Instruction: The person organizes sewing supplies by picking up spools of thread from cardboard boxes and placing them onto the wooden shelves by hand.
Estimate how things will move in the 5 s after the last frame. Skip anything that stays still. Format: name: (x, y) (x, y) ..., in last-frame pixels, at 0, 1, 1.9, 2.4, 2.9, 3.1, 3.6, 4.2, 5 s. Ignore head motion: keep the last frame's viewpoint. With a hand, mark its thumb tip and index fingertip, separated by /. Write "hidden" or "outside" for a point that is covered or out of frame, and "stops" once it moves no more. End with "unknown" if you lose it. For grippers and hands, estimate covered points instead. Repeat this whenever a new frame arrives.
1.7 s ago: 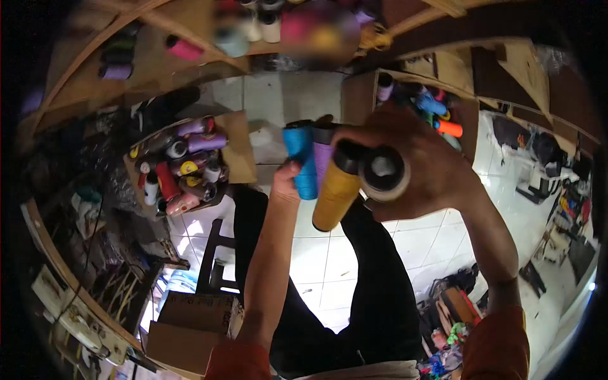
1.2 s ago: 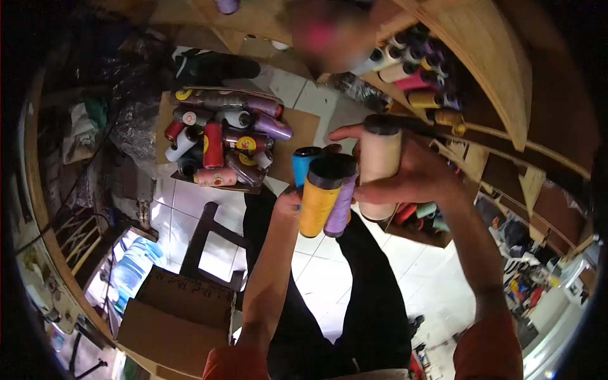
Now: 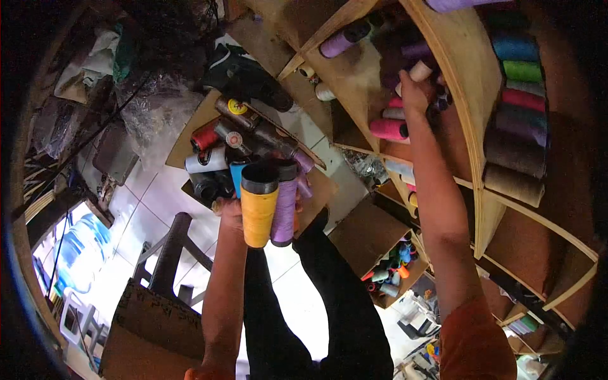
cream thread spool: (414, 77) (414, 89) (393, 99) stops
yellow thread spool with black core: (258, 206) (252, 204) (245, 208) (282, 191) (375, 124) (383, 108) (388, 97) (380, 106) (382, 109)
lavender thread spool: (284, 205) (277, 201) (270, 205) (299, 192) (317, 161) (317, 161) hidden hidden hidden
blue thread spool: (237, 177) (228, 177) (219, 181) (253, 182) (278, 185) (272, 168) (265, 205) (279, 199) (275, 197)
slim orange thread spool: hidden hidden hidden hidden (303, 186) (296, 169) (293, 203) (303, 198) (300, 195)
left hand: (245, 204)/(285, 167) (228, 201)/(254, 181) (228, 208)/(248, 183) (251, 194)/(272, 167) (294, 185)/(289, 162) (284, 166)/(284, 142) (281, 210)/(274, 170) (294, 202)/(290, 167) (291, 201)/(286, 161)
right hand: (400, 68)/(418, 71) (401, 74)/(413, 74) (396, 99)/(409, 98) (303, 197)/(309, 165) (377, 140)/(389, 122) (388, 114)/(400, 103) (390, 102)/(400, 90) (384, 110)/(386, 97) (386, 108)/(387, 97)

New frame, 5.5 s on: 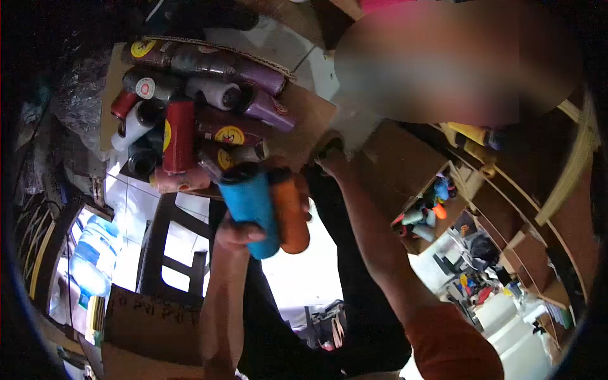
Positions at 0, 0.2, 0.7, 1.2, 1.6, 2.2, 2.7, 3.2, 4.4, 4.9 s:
lavender thread spool: hidden hidden (344, 127) outside outside stops
blue thread spool: (250, 211) (283, 198) (288, 197) (268, 192) (265, 191) (255, 183) (254, 157) hidden hidden hidden
slim orange thread spool: (289, 211) (311, 197) (312, 205) (300, 200) (294, 200) (291, 189) (297, 134) (272, 158) (278, 165) (264, 194)
left hand: (258, 238)/(290, 168) (293, 225)/(304, 172) (294, 224)/(323, 163) (281, 216)/(319, 159) (281, 215)/(316, 153) (273, 207)/(310, 145) (271, 152)/(302, 131) (281, 156)/(287, 98) (297, 183)/(293, 94) (279, 201)/(292, 103)
right hand: (321, 158)/(326, 150) (313, 159)/(320, 154) (347, 127)/(359, 118) outside outside outside (266, 203)/(296, 160) unknown

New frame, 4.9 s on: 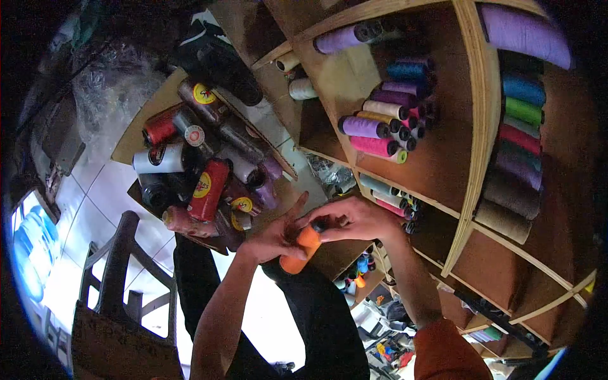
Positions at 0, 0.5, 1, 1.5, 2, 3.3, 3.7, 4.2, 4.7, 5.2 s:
slim orange thread spool: (301, 249) (417, 70) (397, 76) stops
yellow spool with loose tangled thread: hidden hidden hidden hidden (345, 265) (345, 265) (344, 262) (355, 283) (358, 301) (364, 297)
large grey thread spool: hidden hidden hidden hidden hidden hidden hidden (337, 285) (341, 302) (356, 296)
orange thread spool with black core: hidden hidden hidden hidden hidden (344, 276) (332, 275) (330, 284) (337, 290) (345, 296)
left hand: (304, 254)/(305, 198) (278, 203)/(309, 198) (282, 203)/(307, 197) (291, 218)/(311, 208) (318, 283)/(320, 270) (342, 287)/(338, 284) (339, 277)/(333, 270) (340, 273)/(335, 269) (354, 294)/(344, 284) (361, 294)/(361, 286)
right hand: (324, 239)/(313, 219) (431, 80)/(440, 77) (412, 69)/(421, 63) (412, 124)/(422, 115) (326, 304)/(328, 301) (331, 265)/(350, 258) (335, 273)/(347, 254) (353, 285)/(345, 274) (352, 308)/(356, 292) (360, 307)/(367, 302)

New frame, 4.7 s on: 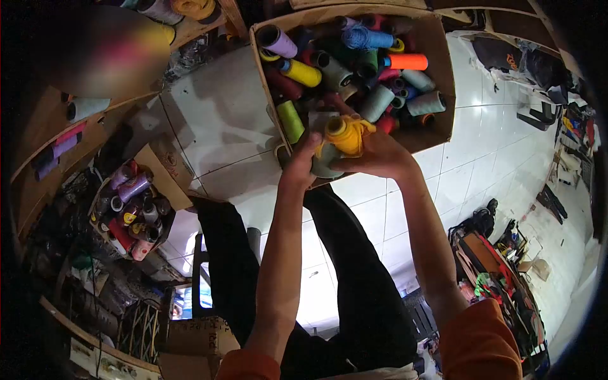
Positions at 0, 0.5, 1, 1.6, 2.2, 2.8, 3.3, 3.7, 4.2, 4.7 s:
yellow spool with loose tangled thread: (347, 135) (329, 123) (294, 172) (243, 178) (213, 185) (163, 226) (106, 282) (103, 280) (93, 264) (106, 249)
large grey thread spool: (326, 160) (304, 140) (271, 174) (223, 182) (195, 192) (151, 232) (108, 280) (108, 277) (99, 264) (112, 251)
orange thread spool with black core: (313, 140) (314, 148) (314, 159) (262, 163) (231, 166) (177, 214) (122, 262) (102, 282) (91, 264) (106, 249)
bright red thread spool: hidden hidden hidden hidden hidden (154, 243) (101, 284) (90, 276) (77, 258) (91, 240)
large maroon thread spool: hidden hidden (323, 101) (323, 101) (292, 114) hidden hidden (52, 299) (39, 268) (30, 188)
left hand: (317, 131)/(322, 116) (292, 136)/(321, 100) (239, 178)/(293, 125) (190, 193)/(237, 131) (168, 199)/(204, 141) (130, 245)/(149, 176) (109, 287)/(91, 246) (107, 284)/(96, 249) (105, 272)/(85, 241) (113, 262)/(102, 226)
right hand: (336, 165)/(331, 118) (332, 157)/(351, 126) (342, 116)/(354, 115) (322, 119)/(331, 109) (303, 135)/(325, 107) (168, 264)/(157, 185) (83, 298)/(74, 258) (66, 279)/(62, 265) (37, 258)/(37, 245) (30, 192)/(30, 168)

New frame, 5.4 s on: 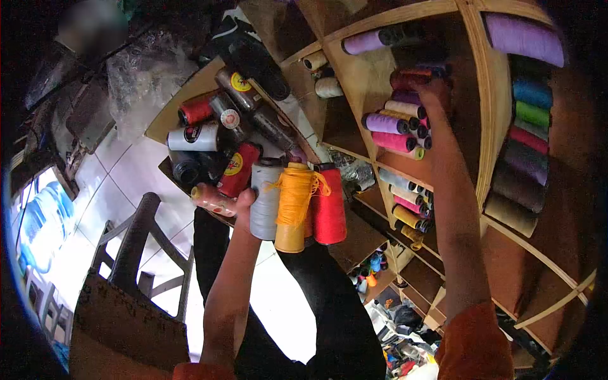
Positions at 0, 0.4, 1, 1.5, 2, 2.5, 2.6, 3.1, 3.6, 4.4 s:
yellow spool with loose tangled thread: (294, 206) (290, 200) (297, 211) (335, 143) (403, 90) stops
large grey thread spool: (265, 199) (261, 195) (268, 197) (268, 197) (271, 194) (271, 189) (271, 188) (272, 187) (270, 190) (280, 191)
orange thread spool with black core: (308, 220) (306, 218) (303, 215) (300, 213) (300, 203) (300, 197) (300, 195) (301, 195) (299, 197) (312, 195)
bright red thread spool: (329, 204) (324, 197) (329, 217) (331, 209) (329, 201) (328, 194) (328, 193) (376, 141) (392, 101) (392, 97)
left hand: (237, 192)/(282, 167) (237, 189)/(282, 164) (240, 190)/(282, 164) (240, 186)/(283, 164) (240, 183)/(278, 165) (243, 179)/(275, 160) (241, 177)/(278, 158) (241, 172)/(294, 154) (237, 181)/(266, 162) (261, 185)/(288, 163)
right hand: (408, 84)/(423, 72) (380, 91)/(389, 78) (307, 199)/(302, 169) (372, 113)/(360, 94) (408, 81)/(417, 76) (403, 85)/(412, 79) (380, 97)/(389, 88) (398, 127)/(390, 107) (396, 106)/(407, 90) (320, 187)/(312, 158)

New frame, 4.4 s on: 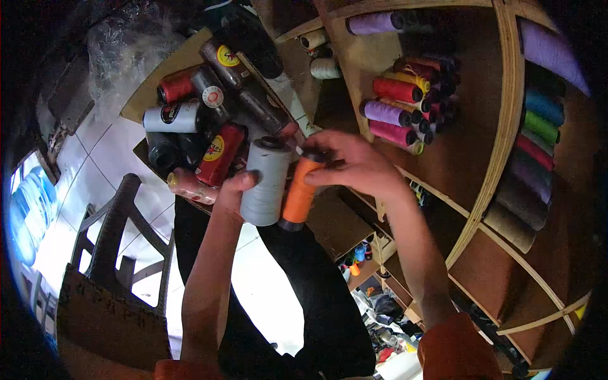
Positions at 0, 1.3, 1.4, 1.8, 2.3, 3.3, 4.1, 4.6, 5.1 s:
large grey thread spool: (265, 181) (301, 197) (301, 199) (399, 91) (444, 51) (424, 47) (447, 51) (447, 51) hidden
orange thread spool with black core: (301, 190) (385, 93) stops
wrapped red spool with yellow label: (219, 154) (219, 154) (219, 154) (219, 154) (219, 154) (219, 154) (193, 224) (235, 228) outside
wrapped maroon spool with yellow label: hidden (251, 169) (251, 169) (251, 169) (251, 169) (251, 169) (251, 172) (253, 191) (404, 365)
wrapped brown spool with yellow label: hidden hidden hidden hidden (236, 194) (236, 194) (236, 194) (235, 193) (350, 326)
left hand: (243, 175)/(275, 150) (306, 222)/(325, 167) (307, 227)/(328, 168) (290, 148)/(334, 158) (321, 170)/(333, 166) (320, 173)/(331, 162) (213, 219)/(196, 202) (238, 217)/(222, 193) outside/(342, 335)
right hand: (311, 182)/(304, 147) (335, 184)/(322, 146) (336, 197)/(320, 161) (434, 106)/(420, 76) (455, 48)/(469, 48) (447, 47)/(460, 50) (251, 178)/(265, 153) (249, 209)/(248, 188) outside/(397, 342)

